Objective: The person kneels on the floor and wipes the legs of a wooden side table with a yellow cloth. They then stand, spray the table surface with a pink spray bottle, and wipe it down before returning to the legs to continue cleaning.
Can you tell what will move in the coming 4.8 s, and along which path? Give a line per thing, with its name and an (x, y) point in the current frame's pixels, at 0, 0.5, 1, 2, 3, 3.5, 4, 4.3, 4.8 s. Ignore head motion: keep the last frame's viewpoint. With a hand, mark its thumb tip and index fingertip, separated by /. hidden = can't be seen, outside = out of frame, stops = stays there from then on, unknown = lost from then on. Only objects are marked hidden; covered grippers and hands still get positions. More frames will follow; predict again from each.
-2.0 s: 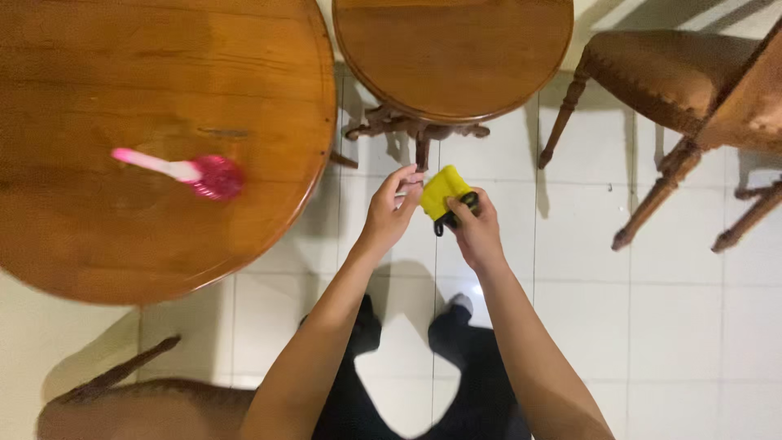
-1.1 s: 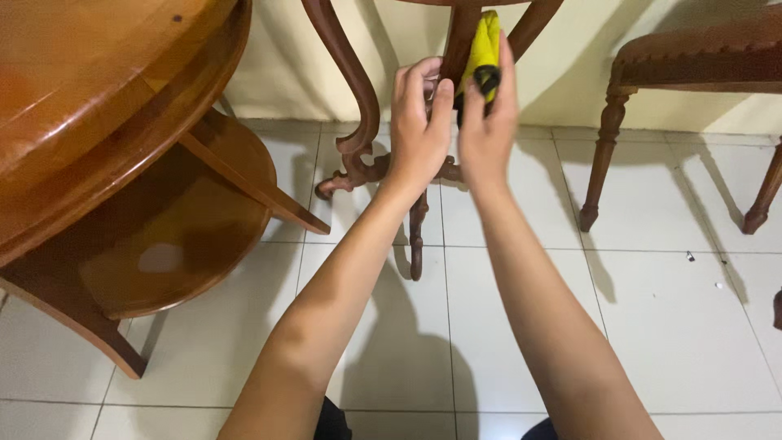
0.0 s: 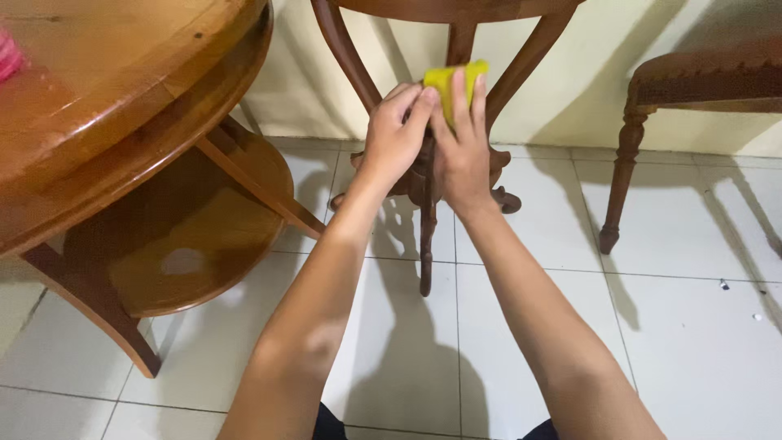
yellow cloth with black trim: (455, 90) (451, 69) (451, 67) (453, 86) (468, 104) (464, 110) (466, 104) (451, 103) (448, 91)
left hand: (430, 93)/(432, 89) (432, 96)/(419, 67) (441, 97)/(410, 58) (444, 101)/(433, 65) (443, 96)/(446, 87) (434, 91)/(441, 93) (427, 91)/(440, 86) (427, 91)/(440, 82) (421, 84)/(436, 80)
right hand: (439, 119)/(431, 90) (437, 111)/(427, 86) (424, 112)/(427, 78) (436, 106)/(463, 75) (469, 94)/(464, 82) (450, 120)/(478, 88) (454, 112)/(468, 77) (441, 117)/(471, 85) (439, 106)/(431, 77)

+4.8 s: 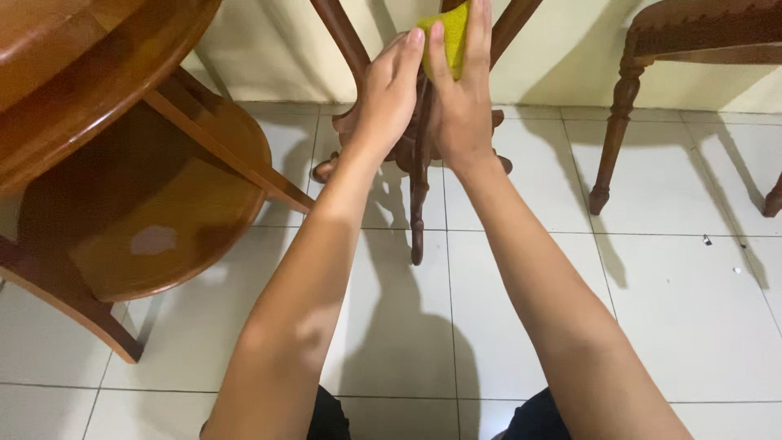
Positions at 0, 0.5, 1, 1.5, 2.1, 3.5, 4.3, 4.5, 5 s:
yellow cloth with black trim: (447, 39) (446, 33) (448, 24) (463, 31) (442, 25) (452, 5) (445, 26) (450, 20) (454, 8)
left hand: (416, 31)/(431, 28) (419, 26)/(422, 38) (439, 31)/(434, 14) (446, 27)/(436, 9) (421, 30)/(431, 23) (444, 18)/outside (452, 47)/outside (457, 39)/outside (421, 16)/outside
right hand: (436, 59)/(428, 20) (422, 84)/outside (461, 42)/outside (461, 29)/(469, 4) (438, 35)/outside (466, 19)/(482, 2) (470, 29)/(479, 20) (477, 33)/(477, 22) (444, 36)/outside

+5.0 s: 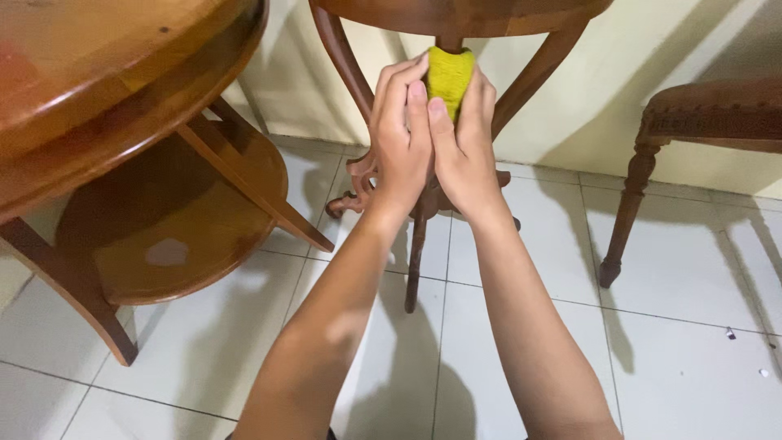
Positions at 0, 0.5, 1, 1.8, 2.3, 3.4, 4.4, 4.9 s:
yellow cloth with black trim: (448, 78) (452, 80) (454, 112) (442, 97) (447, 102) (458, 88) (438, 96) (448, 132)
left hand: (415, 84)/(424, 64) (402, 78)/(426, 61) (409, 76)/(431, 60) (415, 83)/(430, 71) (419, 85)/(430, 65) (428, 88)/(437, 61) (402, 83)/(413, 116) (405, 86)/(430, 90)
right hand: (437, 102)/(459, 56) (456, 80)/(478, 49) (463, 103)/(458, 84) (459, 107)/(459, 80) (445, 112)/(469, 71) (444, 115)/(479, 70) (441, 123)/(428, 67) (439, 136)/(467, 93)

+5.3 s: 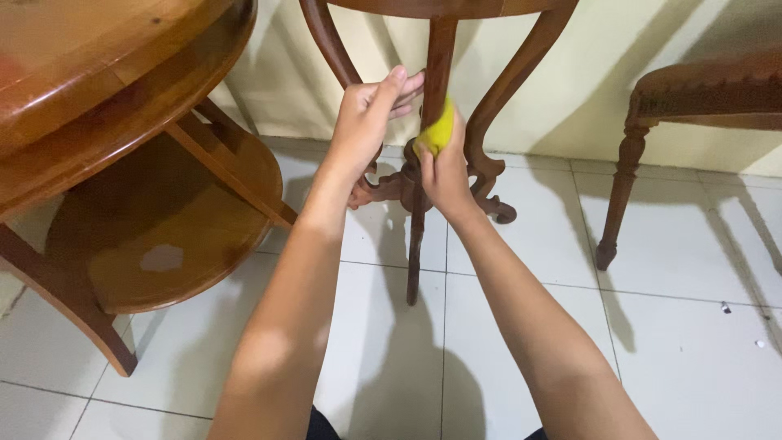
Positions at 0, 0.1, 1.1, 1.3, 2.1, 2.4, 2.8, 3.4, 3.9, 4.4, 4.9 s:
yellow cloth with black trim: (437, 128) (433, 137) (452, 110) (444, 138) (426, 96) (426, 95) (429, 115) (426, 86) (432, 76) (401, 139) (405, 169)
left hand: (396, 68)/(418, 77) (393, 69)/(416, 77) (389, 71)/(419, 84) (393, 72)/(418, 82) (398, 74)/(421, 88) (411, 79)/(420, 67) (422, 136)/(413, 127) (412, 71)/(400, 44) (437, 74)/(416, 43) (407, 112)/(409, 125) (402, 141)/(391, 141)
right hand: (426, 139)/(448, 91) (423, 148)/(442, 103) (446, 115)/(453, 83) (438, 138)/(437, 116) (417, 126)/(433, 76) (431, 131)/(413, 78) (426, 152)/(406, 99) (446, 108)/(461, 75) (444, 105)/(460, 77) (426, 130)/(454, 119) (434, 154)/(429, 145)

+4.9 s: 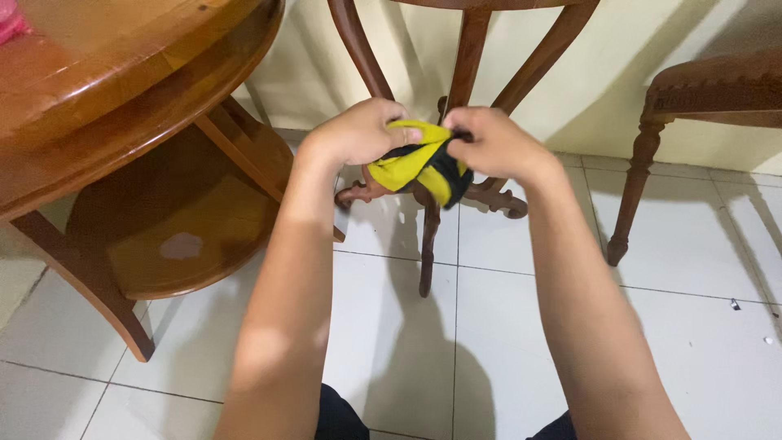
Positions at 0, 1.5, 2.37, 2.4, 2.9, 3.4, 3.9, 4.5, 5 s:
yellow cloth with black trim: (423, 161) (437, 149) (431, 156) (431, 159) (426, 152) (431, 148) (435, 133) (410, 58) (452, 54)
left hand: (421, 133)/(409, 134) (408, 145)/(395, 100) (395, 139)/(403, 132) (396, 140)/(404, 134) (417, 135)/(417, 125) (414, 139)/(407, 106) (438, 135)/(441, 115) (410, 53)/(385, 41) (459, 74)/(440, 37)
right hand: (452, 147)/(446, 139) (468, 151)/(477, 98) (483, 152)/(469, 146) (484, 153)/(469, 146) (472, 157)/(459, 154) (444, 158)/(447, 148) (450, 136)/(439, 117) (476, 110)/(477, 92) (479, 116)/(475, 48)

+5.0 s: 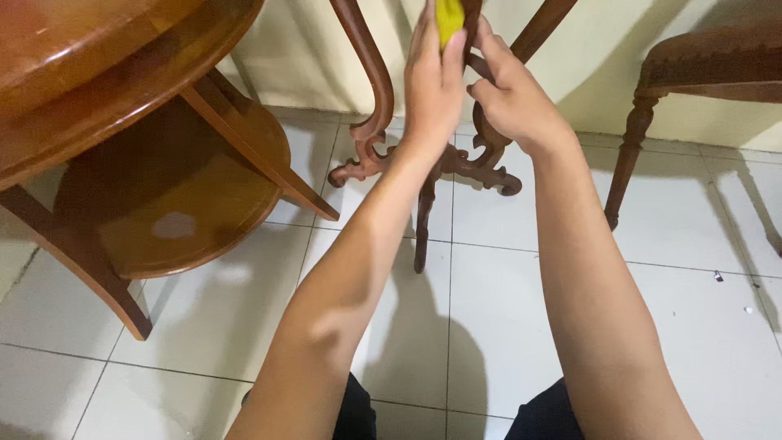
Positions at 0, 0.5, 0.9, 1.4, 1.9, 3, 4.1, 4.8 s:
yellow cloth with black trim: (450, 18) (460, 16) (448, 42) (455, 36) (452, 19) (458, 23) (451, 75) (455, 59)
left hand: (458, 41)/outside (459, 41)/outside (457, 69)/(431, 24) (459, 72)/(439, 21) (460, 29)/outside (469, 39)/outside (459, 86)/(441, 43) (461, 79)/(440, 34)
right hand: (478, 87)/(475, 11) (485, 99)/(473, 5) (483, 103)/(472, 12) (463, 55)/(476, 17) (467, 46)/(462, 27) (473, 39)/(470, 23) (465, 81)/(458, 41) (473, 72)/(455, 56)

